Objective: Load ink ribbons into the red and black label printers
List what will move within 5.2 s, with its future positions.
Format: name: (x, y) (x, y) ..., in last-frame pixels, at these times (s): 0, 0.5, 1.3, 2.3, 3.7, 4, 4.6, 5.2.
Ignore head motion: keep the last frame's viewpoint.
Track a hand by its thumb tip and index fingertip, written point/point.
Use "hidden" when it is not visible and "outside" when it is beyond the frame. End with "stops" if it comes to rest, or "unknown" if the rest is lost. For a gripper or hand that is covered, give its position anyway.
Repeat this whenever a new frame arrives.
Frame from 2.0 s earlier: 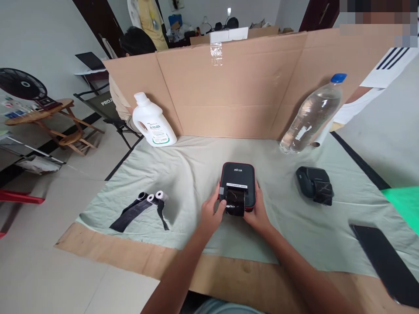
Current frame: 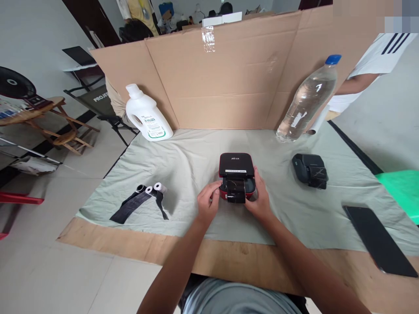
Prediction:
red and black label printer: (236, 176) (234, 173) (232, 172) (233, 165) stops
wide black ribbon roll with white core: (149, 191) (149, 191) (149, 191) (149, 191) (174, 175) (215, 181) (221, 190) (235, 172)
narrow black ribbon roll with white core: (236, 190) (236, 190) (238, 175) (137, 169) (172, 187) stops
left hand: (216, 190)/(222, 184) (215, 189)/(221, 182) (214, 186)/(220, 178) (222, 184)/(221, 174) (215, 185)/(217, 182) (200, 182)/(211, 180) (222, 201)/(224, 202) (225, 195)/(230, 196)
right hand: (241, 192)/(257, 168) (250, 190)/(249, 171) (240, 172)/(243, 171) (143, 170)/(146, 165) (179, 186)/(178, 178) (223, 191)/(215, 185) (233, 192)/(225, 189) (235, 169)/(235, 165)

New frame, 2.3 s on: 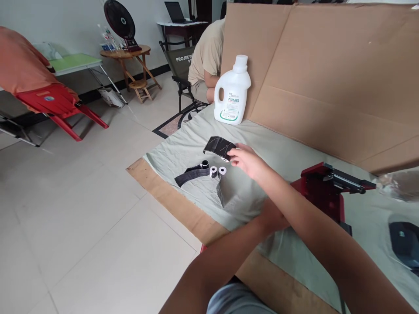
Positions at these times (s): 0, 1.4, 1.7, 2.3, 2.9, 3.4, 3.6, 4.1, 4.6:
red and black label printer: (324, 196) (331, 199) (331, 199) (331, 199) (331, 199) (325, 196) (330, 195) (328, 202) (325, 207)
wide black ribbon roll with white core: (213, 172) (271, 178) (309, 208) (315, 223) (321, 205) (315, 206) (314, 205) (324, 223) (332, 233)
narrow black ribbon roll with white core: (224, 149) (235, 179) stops
left hand: (302, 210)/(306, 199) (288, 205)/(293, 204) (291, 199)/(293, 200) (316, 237)/(317, 240) (306, 226)/(312, 231) (307, 223)/(317, 229) (307, 222)/(316, 225) (306, 224)/(320, 232) (312, 229)/(329, 240)
right hand: (229, 154)/(231, 149) (276, 194)/(278, 186) (323, 227)/(320, 217) (341, 238)/(326, 226) (326, 203)/(327, 199) (317, 202)/(314, 200) (316, 203)/(313, 203) (369, 187)/(362, 184) (346, 214)/(352, 204)

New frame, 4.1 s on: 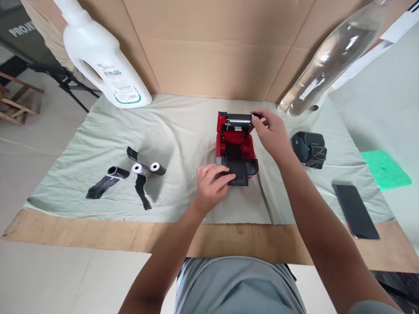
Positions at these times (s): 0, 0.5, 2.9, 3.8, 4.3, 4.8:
red and black label printer: (236, 147) (237, 152) (128, 116) (129, 120) stops
small black label printer: (309, 149) (309, 149) (309, 149) (309, 149) (302, 143) (239, 157)
wide black ribbon roll with white core: (236, 167) (242, 174) hidden hidden hidden hidden
left hand: (222, 177)/(234, 177) (228, 179)/(239, 181) (110, 118)/(107, 97) (65, 128)/(41, 103) (213, 178)/(219, 174) (222, 166)/(226, 151)
right hand: (253, 118)/(252, 117) (251, 150)/(256, 138) (129, 131)/(137, 105) (206, 132)/(209, 113) (290, 150)/(318, 137) (228, 165)/(253, 150)

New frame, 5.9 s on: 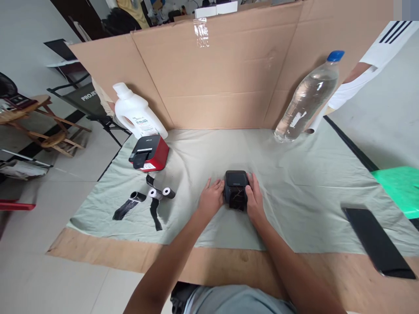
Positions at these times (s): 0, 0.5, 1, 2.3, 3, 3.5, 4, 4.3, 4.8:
small black label printer: (236, 189) (236, 191) (235, 185) (233, 175) (232, 183) (230, 185) (233, 186) (233, 183) (232, 182)
narrow black ribbon roll with white core: (168, 193) (168, 193) (168, 193) (168, 193) (171, 201) (220, 197) (237, 180) (235, 176) (236, 175)
narrow black ribbon roll with white core: hidden hidden (239, 186) (167, 174) stops
left hand: (219, 192)/(228, 183) (223, 187)/(228, 178) (227, 189)/(228, 179) (229, 189)/(228, 177) (229, 188)/(228, 178) (228, 187)/(228, 181) (236, 201)/(242, 193) (235, 199)/(238, 192) (227, 192)/(231, 184)
right hand: (247, 185)/(252, 172) (258, 184)/(252, 177) (241, 177)/(238, 174) (153, 178)/(156, 173) (173, 203)/(172, 204) (222, 191)/(222, 187) (239, 177)/(233, 171) (237, 174)/(231, 170) (239, 174)/(230, 168)

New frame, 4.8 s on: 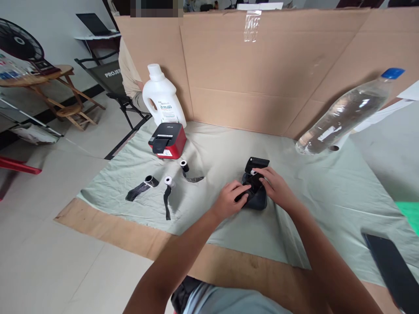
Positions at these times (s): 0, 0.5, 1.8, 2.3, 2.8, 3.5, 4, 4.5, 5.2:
red and black label printer: (168, 140) (168, 140) (168, 140) (168, 140) (168, 140) (168, 140) (168, 140) (186, 128) (250, 174)
small black label printer: (255, 185) (256, 187) (253, 195) (271, 184) (325, 184) (328, 187) stops
left hand: (247, 194)/(251, 186) (250, 198)/(254, 191) (246, 208)/(260, 208) (259, 223)/(269, 208) (262, 229)/(269, 212) (259, 231)/(264, 221) (145, 136)/(148, 137) (172, 126)/(176, 133) (236, 179)/(237, 169)
right hand: (261, 178)/(252, 170) (259, 181)/(251, 177) (253, 182)/(256, 177) (267, 186)/(283, 166) (316, 185)/(336, 176) (281, 185)/(291, 171) unknown

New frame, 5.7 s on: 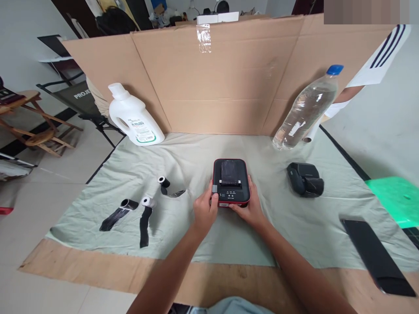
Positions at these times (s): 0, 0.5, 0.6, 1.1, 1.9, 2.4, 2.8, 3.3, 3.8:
wide black ribbon roll with white core: hidden hidden hidden hidden hidden hidden (230, 166) (232, 189) (234, 180)
left hand: (214, 193)/(214, 180) (215, 197)/(219, 193) (215, 197)/(219, 192) (212, 195)/(219, 192) (222, 202)/(223, 187) (226, 192)/(225, 173) (224, 153)/(226, 142) (226, 207)/(231, 197) (223, 215)/(226, 198)

